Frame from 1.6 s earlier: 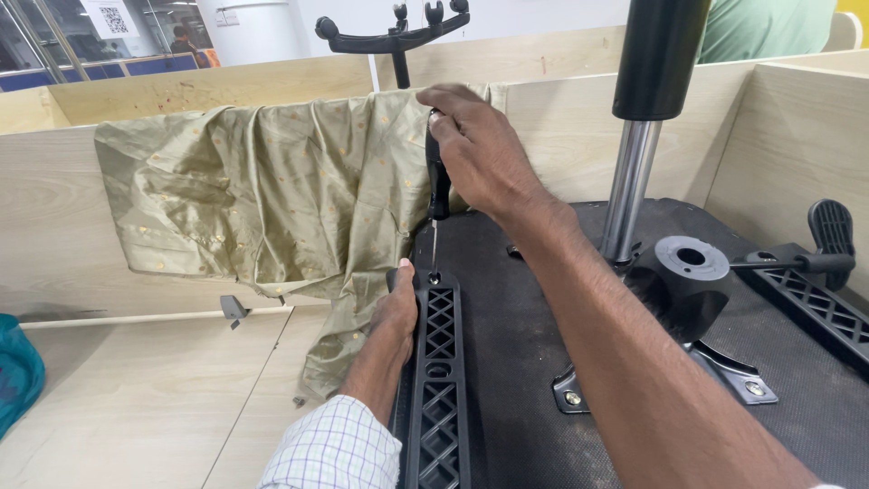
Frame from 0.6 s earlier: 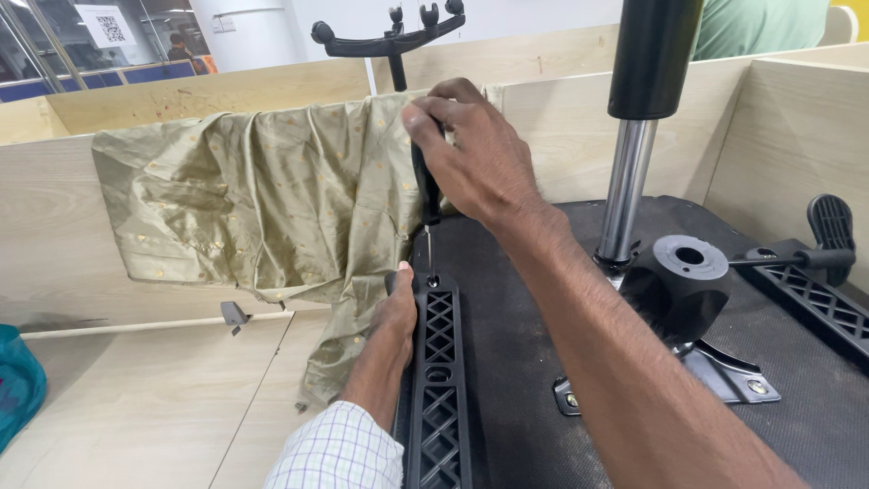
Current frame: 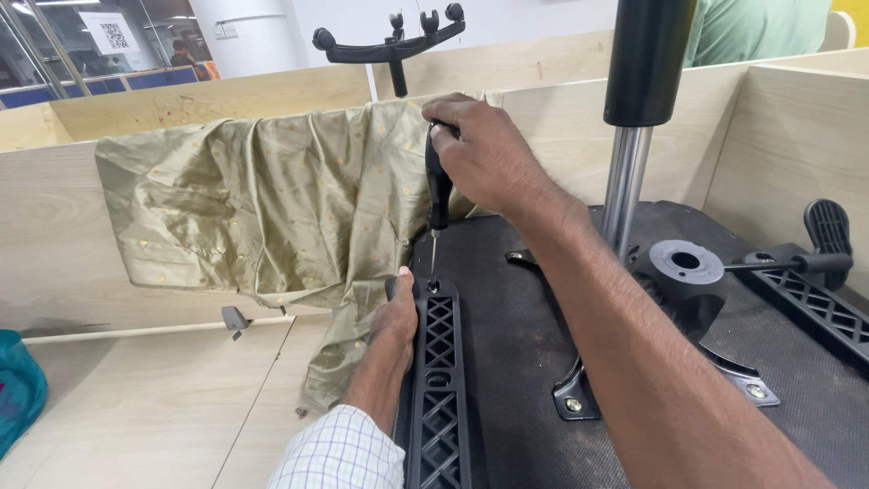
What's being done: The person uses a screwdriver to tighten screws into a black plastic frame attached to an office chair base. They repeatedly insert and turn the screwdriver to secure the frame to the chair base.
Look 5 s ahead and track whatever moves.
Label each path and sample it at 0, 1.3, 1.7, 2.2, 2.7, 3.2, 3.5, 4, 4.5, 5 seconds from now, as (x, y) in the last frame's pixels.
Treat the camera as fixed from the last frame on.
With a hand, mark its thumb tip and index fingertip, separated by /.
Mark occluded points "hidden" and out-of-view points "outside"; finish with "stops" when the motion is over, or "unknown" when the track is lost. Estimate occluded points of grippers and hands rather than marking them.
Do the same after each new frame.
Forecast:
left hand: (403, 270)/(403, 311) (402, 270)/(400, 311) (401, 273)/(397, 317) (400, 269)/(394, 317) (398, 272)/(396, 318) (399, 272)/(395, 319) (400, 274)/(394, 322) (411, 277)/(432, 303) (459, 298)/(421, 325) (466, 288)/(421, 320)
right hand: (428, 124)/(427, 111) (423, 140)/(414, 110) (396, 159)/(401, 133) (420, 138)/(412, 101) (422, 150)/(417, 132) (413, 160)/(412, 146) (407, 177)/(428, 166) (403, 151)/(420, 134) (434, 133)/(404, 145) (424, 122)/(438, 158)

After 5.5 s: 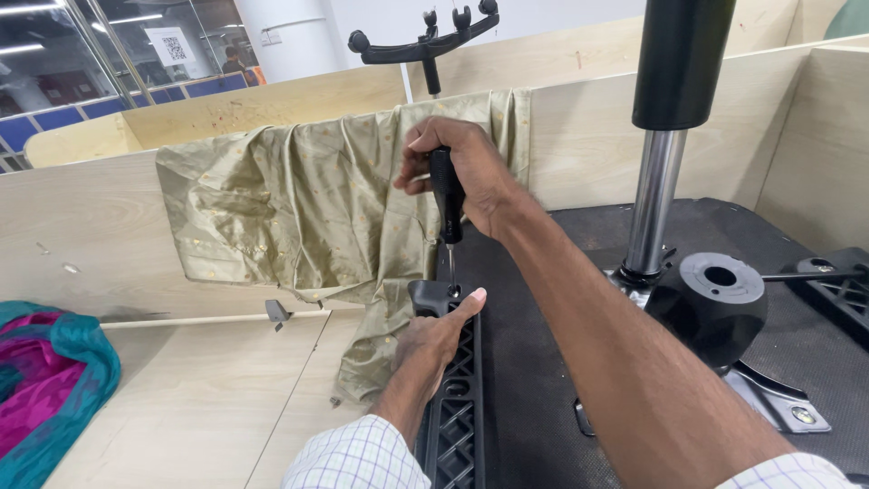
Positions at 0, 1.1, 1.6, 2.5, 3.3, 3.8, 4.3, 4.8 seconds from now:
black-handled screwdriver: (449, 211) (474, 212) (448, 190) (524, 268) (516, 342) (522, 346) (543, 322) (545, 318)
small silver screw: hidden hidden hidden hidden hidden (382, 384) (437, 374) (442, 372)
left hand: (481, 296)/(450, 335) (470, 304)/(436, 340) (392, 359)/(401, 369) (324, 439)/(325, 393) (337, 444)/(333, 444) (374, 374)/(383, 370) (436, 372)/(439, 364) (440, 369)/(445, 365)
right hand: (424, 135)/(412, 146) (489, 115)/(503, 126) (408, 157)/(419, 136) (511, 273)/(544, 213) (500, 372)/(516, 326) (505, 368)/(530, 324) (523, 339)/(551, 297) (528, 332)/(555, 293)

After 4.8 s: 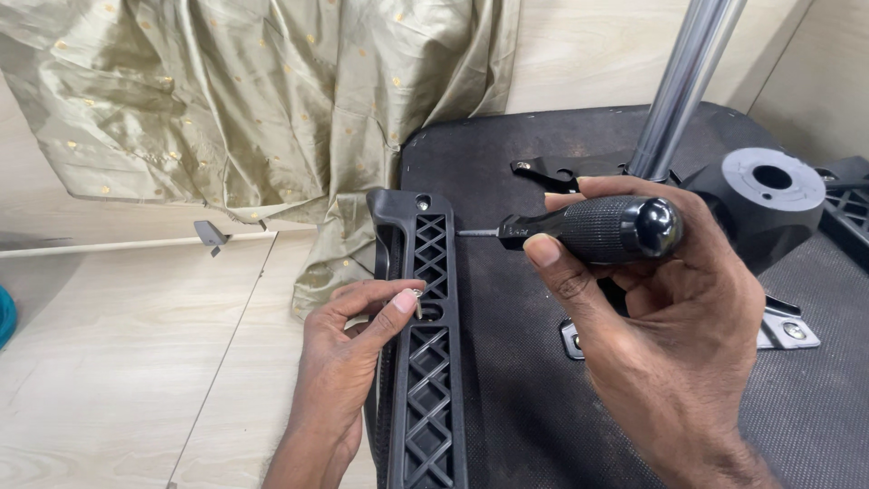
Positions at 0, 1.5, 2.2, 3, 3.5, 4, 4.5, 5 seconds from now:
black-handled screwdriver: (568, 230) (570, 229) (587, 220) (504, 147) (489, 152) (501, 158) (423, 157) (387, 151)
small silver screw: (418, 302) (425, 306) (434, 313) (431, 334) (428, 336) (429, 336) (428, 352) (424, 338)
left hand: (416, 298)/(421, 293) (422, 298)/(425, 298) (435, 294)/(391, 290) (412, 291)/(431, 325) (412, 290)/(425, 328) (412, 292)/(419, 331) (411, 297)/(403, 338) (443, 335)/(412, 336)
right hand: (542, 248)/(583, 194) (554, 247)/(591, 197) (570, 225)/(613, 177) (484, 138)/outside (474, 146)/outside (479, 154)/outside (396, 50)/outside (377, 63)/outside

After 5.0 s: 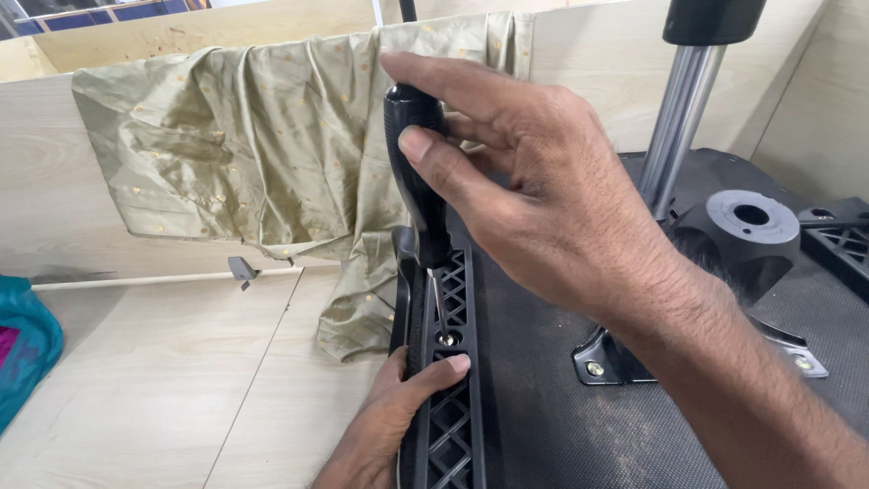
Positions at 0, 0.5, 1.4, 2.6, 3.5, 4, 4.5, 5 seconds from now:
left hand: (459, 355)/(430, 360) (453, 351)/(426, 362) (451, 351)/(431, 363) (448, 350)/(423, 368) (453, 355)/(418, 362) (495, 342)/(438, 273) (479, 257)/(478, 341) (488, 268)/(466, 349)
right hand: (421, 144)/(398, 77) (409, 138)/(388, 79) (403, 149)/(404, 79) (414, 123)/(398, 67) (374, 152)/(417, 103) (404, 157)/(396, 106) (387, 170)/(399, 112) (407, 157)/(397, 115)

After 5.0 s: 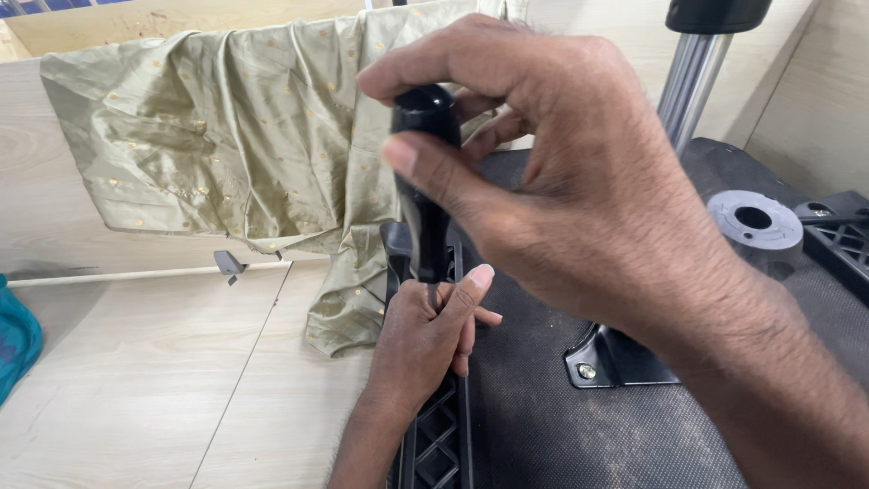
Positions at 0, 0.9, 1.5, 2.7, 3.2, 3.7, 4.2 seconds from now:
black-handled screwdriver: (426, 206) (436, 209) (437, 207) (431, 209) (440, 210) (442, 199) (433, 204)
left hand: (483, 267)/(461, 353) (512, 307)/(487, 324) (483, 330)/(477, 293) (495, 372)/(454, 276) (495, 379)/(413, 282) (475, 377)/(404, 311) (484, 381)/(408, 309)
right hand: (389, 150)/(376, 100) (380, 154)/(376, 96) (413, 161)/(381, 59) (405, 139)/(365, 40) (379, 164)/(410, 93) (399, 144)/(425, 74) (387, 168)/(395, 76)

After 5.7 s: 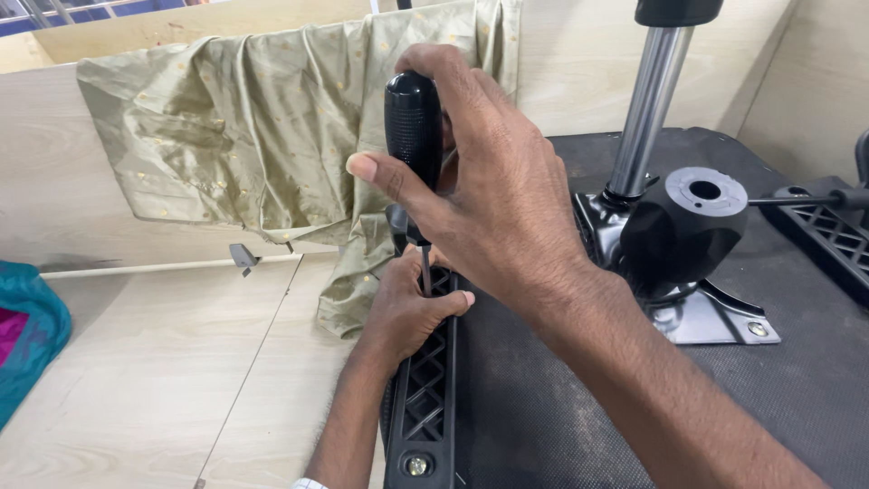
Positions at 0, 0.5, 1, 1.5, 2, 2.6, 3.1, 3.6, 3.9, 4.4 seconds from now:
black-handled screwdriver: (418, 182) (420, 182) (431, 174) (424, 174) (433, 173) (410, 182) (426, 179) (405, 185) (408, 179) (399, 186)
right hand: (367, 170)/(407, 82) (401, 163)/(415, 61) (375, 150)/(403, 53) (411, 149)/(417, 42) (382, 148)/(415, 58) (389, 156)/(387, 68) (371, 140)/(413, 67) (378, 153)/(377, 57) (374, 148)/(377, 78) (394, 139)/(363, 81)

